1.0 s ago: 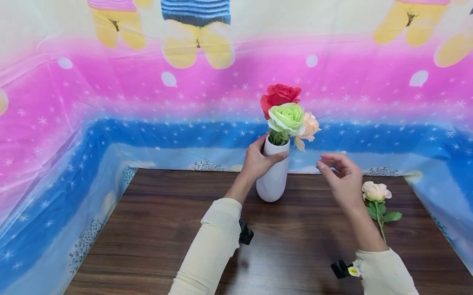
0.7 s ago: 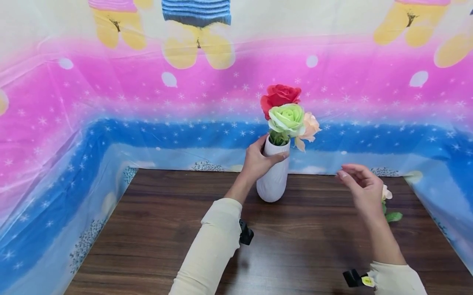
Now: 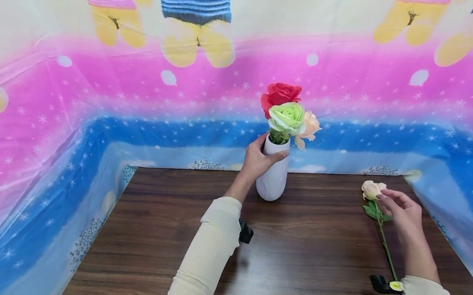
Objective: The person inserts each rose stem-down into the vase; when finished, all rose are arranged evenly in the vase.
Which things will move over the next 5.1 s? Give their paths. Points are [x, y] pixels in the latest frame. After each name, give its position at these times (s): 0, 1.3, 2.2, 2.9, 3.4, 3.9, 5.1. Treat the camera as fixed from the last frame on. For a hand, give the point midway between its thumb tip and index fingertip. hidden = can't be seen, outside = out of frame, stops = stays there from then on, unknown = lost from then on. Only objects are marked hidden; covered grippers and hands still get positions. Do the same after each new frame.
peach rose with green stem: [376, 207] [376, 208] [363, 211] [361, 184] [364, 168] [365, 148] [408, 75]
right hand: [368, 190] [365, 214] [362, 214] [355, 190] [353, 176] [347, 158] [361, 89]

